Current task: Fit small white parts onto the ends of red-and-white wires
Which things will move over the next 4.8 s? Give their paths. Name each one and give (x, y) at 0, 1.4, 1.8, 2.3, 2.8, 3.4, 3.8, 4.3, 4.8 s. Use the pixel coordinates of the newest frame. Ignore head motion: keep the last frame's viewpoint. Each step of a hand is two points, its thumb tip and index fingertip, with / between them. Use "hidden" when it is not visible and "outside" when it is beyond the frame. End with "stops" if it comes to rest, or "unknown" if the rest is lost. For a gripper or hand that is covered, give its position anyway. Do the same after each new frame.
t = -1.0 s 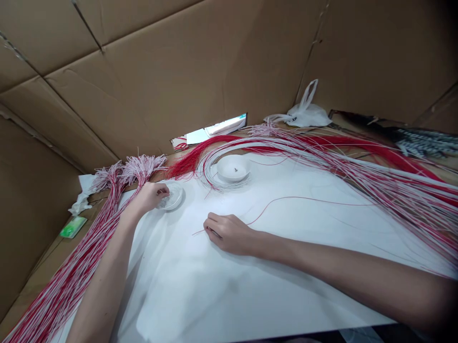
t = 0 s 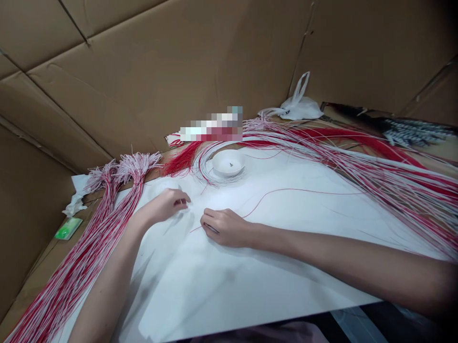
left hand: (186, 203)/(189, 203) (179, 200)/(182, 205) (184, 210)/(189, 216) (169, 192)/(173, 192) (168, 198)/(171, 199) (164, 192)/(167, 196) (181, 205)/(184, 211) (183, 213)/(187, 217) (171, 193)/(175, 193)

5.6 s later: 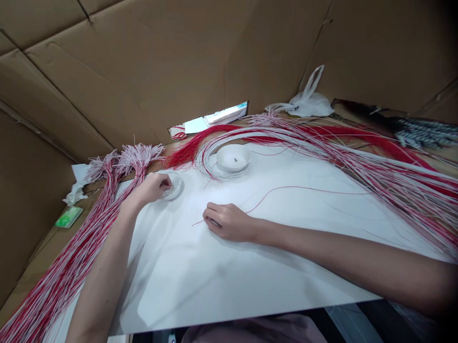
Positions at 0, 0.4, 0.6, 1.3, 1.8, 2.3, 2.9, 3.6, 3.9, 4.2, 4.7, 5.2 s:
left hand: (169, 187)/(171, 190) (183, 198)/(187, 201) (184, 205)/(192, 206) (166, 190)/(168, 188) (168, 191)/(171, 194) (170, 189)/(176, 194) (182, 210)/(184, 212) (170, 186)/(172, 183) (169, 191)/(171, 193) (166, 190)/(169, 191) (178, 204)/(189, 203) (182, 205)/(191, 202)

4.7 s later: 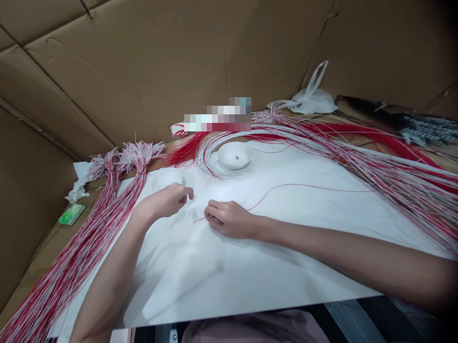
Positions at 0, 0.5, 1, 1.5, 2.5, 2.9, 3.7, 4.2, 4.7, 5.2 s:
left hand: (180, 202)/(191, 201) (184, 202)/(193, 199) (171, 190)/(173, 189) (168, 185)/(172, 188) (175, 190)/(177, 195) (181, 204)/(184, 209) (169, 188)/(174, 188) (169, 190)/(173, 191) (169, 190)/(172, 193) (178, 197)/(180, 202)

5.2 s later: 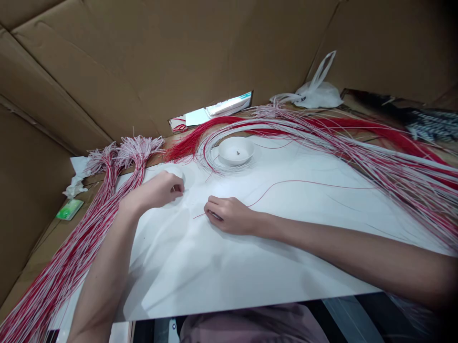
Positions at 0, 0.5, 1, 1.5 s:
left hand: (177, 193)/(179, 198) (176, 198)/(179, 202) (175, 202)/(181, 207) (180, 211)/(188, 217)

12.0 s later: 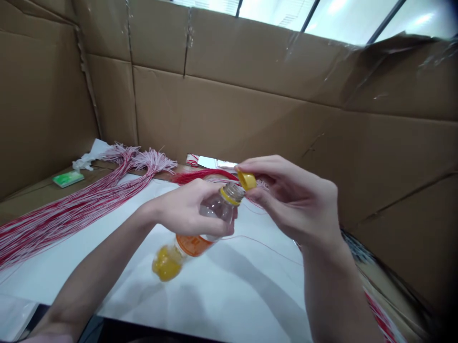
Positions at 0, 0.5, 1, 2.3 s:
plastic orange drink bottle: (195, 235) (189, 236) (191, 234) (169, 317)
yellow bottle cap: (247, 180) (232, 202) (235, 205) (238, 268)
left hand: (230, 230)/(234, 224) (224, 234)/(226, 233) (224, 234)/(226, 232) (230, 316)/(221, 301)
right hand: (245, 194)/(242, 171) (237, 208)/(219, 198) (243, 211)/(222, 205) (227, 282)/(241, 267)

